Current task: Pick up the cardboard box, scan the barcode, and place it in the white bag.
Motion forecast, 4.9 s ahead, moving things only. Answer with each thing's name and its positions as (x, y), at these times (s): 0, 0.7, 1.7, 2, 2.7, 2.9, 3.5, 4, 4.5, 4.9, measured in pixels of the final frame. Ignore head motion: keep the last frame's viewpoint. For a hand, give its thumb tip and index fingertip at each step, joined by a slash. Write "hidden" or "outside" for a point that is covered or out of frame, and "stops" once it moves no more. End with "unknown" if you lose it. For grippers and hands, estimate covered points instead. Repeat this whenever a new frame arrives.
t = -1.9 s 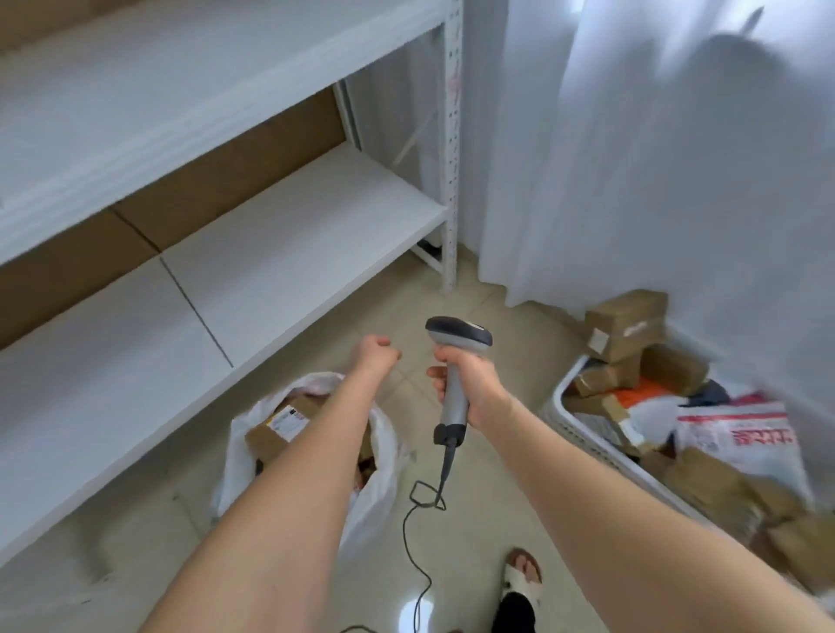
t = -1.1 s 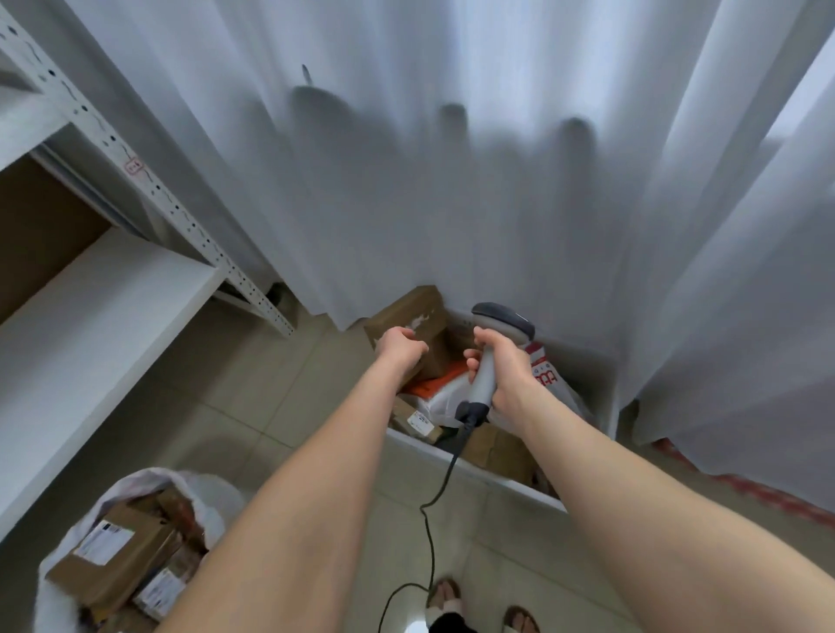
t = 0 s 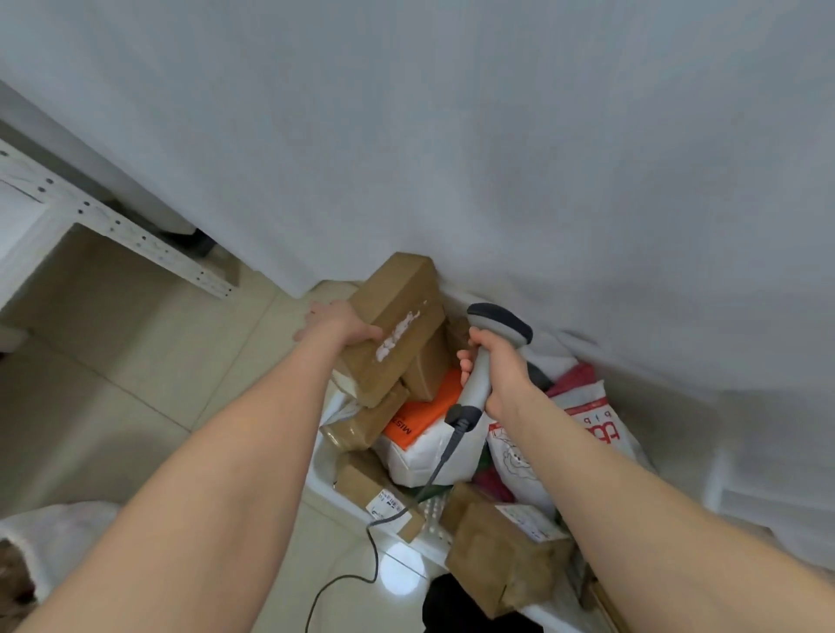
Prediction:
gray corded barcode scanner: (487, 355) (735, 389) hidden hidden hidden hidden hidden hidden hidden outside
large long cardboard box with torn tape: (389, 324) (574, 313) hidden hidden hidden hidden hidden hidden hidden outside
left hand: (389, 332)/(345, 322) (672, 349)/(540, 321) unknown
right hand: (465, 335)/(465, 344) (692, 315)/(674, 348) unknown

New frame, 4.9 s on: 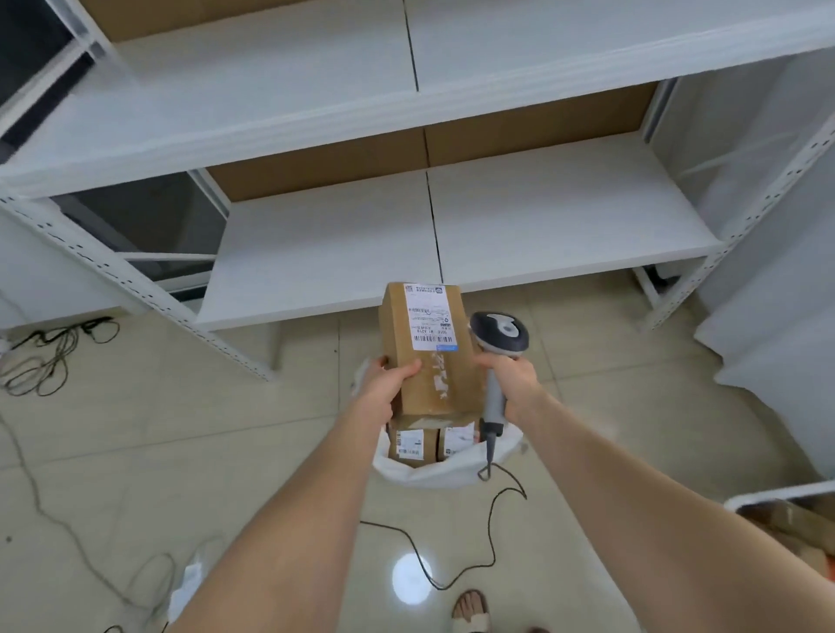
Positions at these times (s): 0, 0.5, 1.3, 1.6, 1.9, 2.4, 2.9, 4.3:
gray corded barcode scanner: (497, 363) (464, 355) (446, 375) (444, 366) (442, 375) (442, 376) (417, 354) (497, 444)
large long cardboard box with torn tape: (428, 352) (424, 356) (413, 367) (418, 363) (418, 372) (415, 374) (398, 383) (391, 393)
white woven bag: (437, 441) (437, 441) (437, 441) (436, 401) (439, 407) (440, 405) (436, 397) (431, 397)
left hand: (426, 359)/(401, 357) (408, 354)/(408, 359) (392, 360)/(398, 368) (383, 378)/(392, 382) (391, 383)/(386, 376) (365, 359)/(365, 359) (384, 351)/(384, 352) (451, 418)/(469, 393)
right hand: (466, 362)/(478, 359) (440, 345)/(454, 347) (420, 367)/(434, 371) (419, 371)/(439, 364) (419, 380)/(437, 372) (418, 383)/(435, 375) (399, 358)/(416, 359) (482, 438)/(489, 441)

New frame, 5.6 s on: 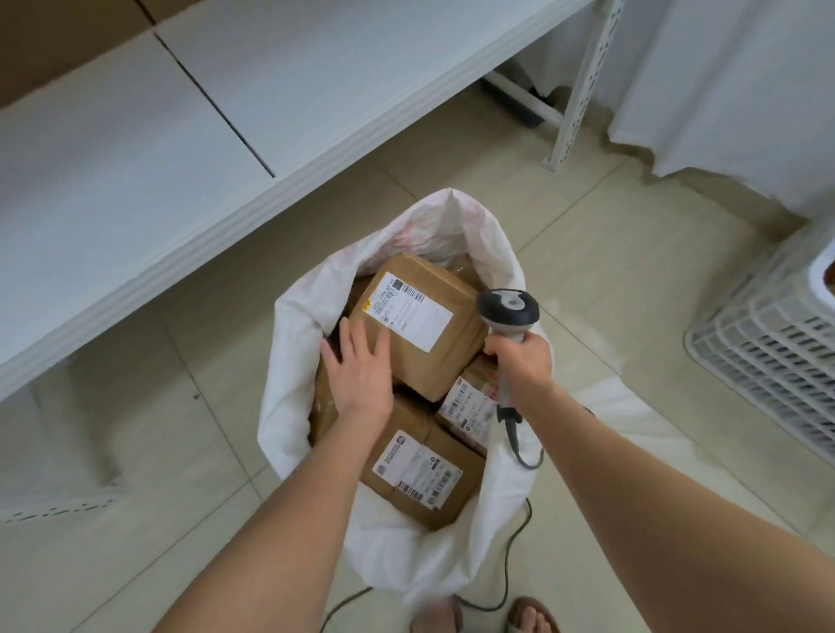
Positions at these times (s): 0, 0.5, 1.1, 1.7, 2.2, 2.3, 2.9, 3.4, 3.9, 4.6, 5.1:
gray corded barcode scanner: (509, 339) (402, 335) (356, 329) (381, 326) (479, 257) (616, 212) hidden outside outside outside outside
white woven bag: (407, 392) (359, 398) (315, 406) (335, 408) (425, 312) stops
left hand: (372, 379)/(379, 322) (241, 369)/(236, 382) (143, 388)/(119, 368) (190, 376)/(177, 350) (302, 240)/(319, 211) (382, 195)/(395, 161) outside outside outside outside outside
right hand: (488, 345)/(494, 341) (382, 343)/(390, 338) (339, 336)/(344, 335) (358, 341)/(366, 329) (424, 293)/(435, 269) (547, 261)/(553, 235) unknown

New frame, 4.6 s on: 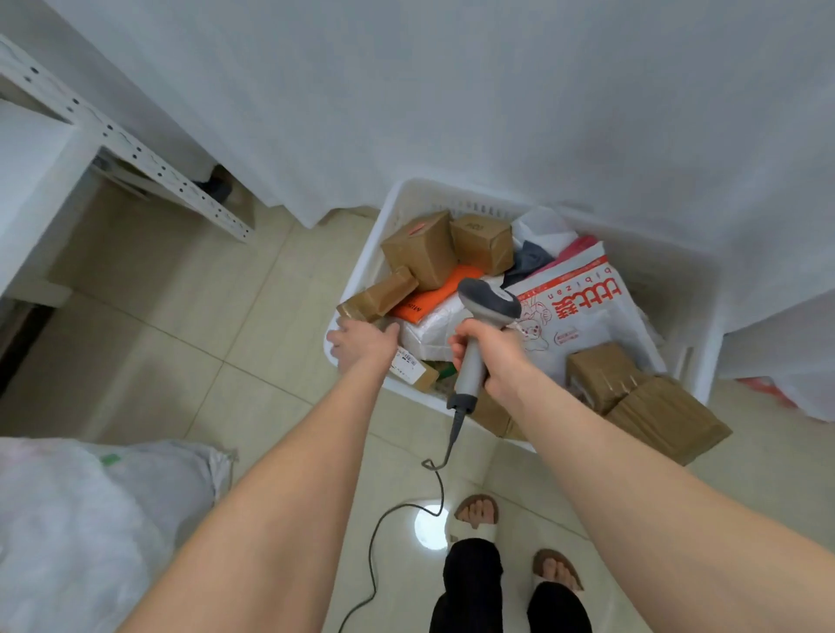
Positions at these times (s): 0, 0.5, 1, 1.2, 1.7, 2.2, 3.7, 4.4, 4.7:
gray corded barcode scanner: (480, 333) (467, 309) (606, 214) (770, 147) hidden hidden hidden hidden hidden
small cardboard box with blue-marked label: (377, 298) (398, 275) (533, 165) (635, 105) outside hidden hidden hidden hidden
left hand: (394, 325)/(342, 321) (397, 298)/(372, 268) (513, 237)/(561, 159) (555, 164)/(586, 52) outside unknown
right hand: (454, 334)/(458, 335) (442, 304)/(445, 306) (567, 119)/(546, 189) (674, 88)/(679, 142) unknown

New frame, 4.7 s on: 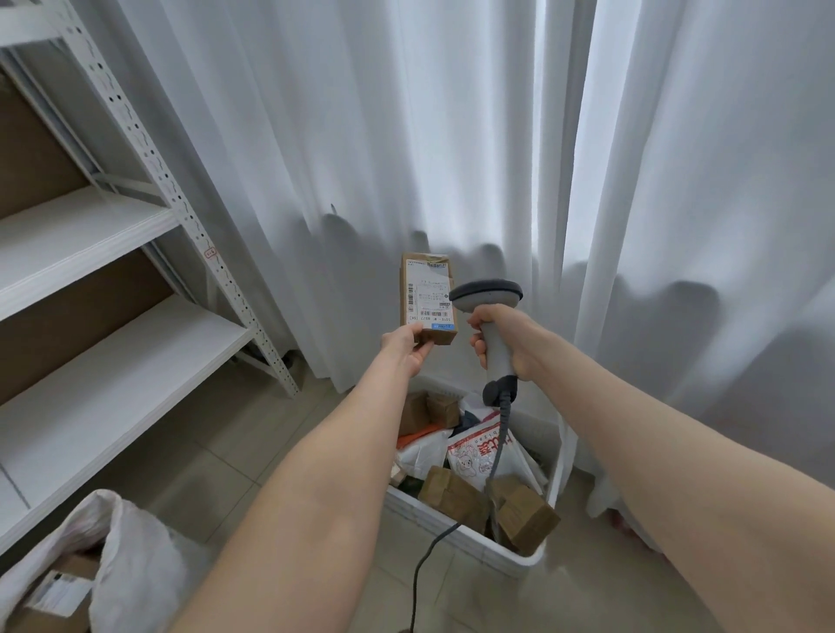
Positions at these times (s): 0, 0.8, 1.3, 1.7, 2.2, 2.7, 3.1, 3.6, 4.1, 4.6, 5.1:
gray corded barcode scanner: (492, 329) (133, 444) (6, 519) (35, 525) (103, 545) (78, 519) (152, 486) (385, 466) (461, 413) (477, 417) (476, 421)
small cardboard box with blue-marked label: (428, 299) (68, 463) outside outside (81, 596) hidden hidden hidden hidden hidden hidden
left hand: (424, 330)/(424, 326) (54, 496)/(64, 491) outside outside (62, 614)/(60, 612) (41, 521)/(53, 513) (149, 460)/(159, 451) (354, 439)/(356, 428) (422, 399)/(419, 391) (456, 402)/(442, 397) (449, 398)/(436, 395)
right hand: (468, 326)/(469, 329) (87, 461)/(114, 448) outside (1, 541)/(26, 531) (81, 558)/(92, 549) (55, 526)/(61, 522) (133, 481)/(138, 482) (364, 453)/(369, 452) (445, 400)/(448, 407) (464, 405)/(464, 412) (467, 412)/(466, 417)

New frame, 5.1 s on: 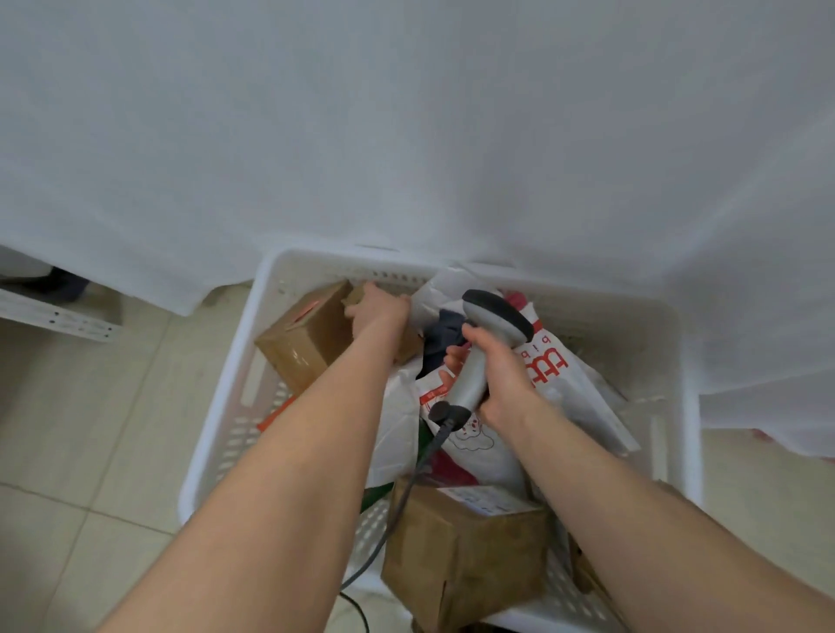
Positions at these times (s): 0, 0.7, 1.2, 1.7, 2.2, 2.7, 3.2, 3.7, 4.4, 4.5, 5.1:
gray corded barcode scanner: (483, 348) (560, 262) hidden hidden hidden hidden hidden hidden hidden hidden outside
small cardboard box with white label: (388, 320) (386, 214) hidden hidden hidden hidden hidden hidden hidden hidden outside
left hand: (398, 292)/(369, 289) (271, 254)/(304, 242) unknown
right hand: (456, 331)/(453, 342) (424, 184)/(467, 241) unknown

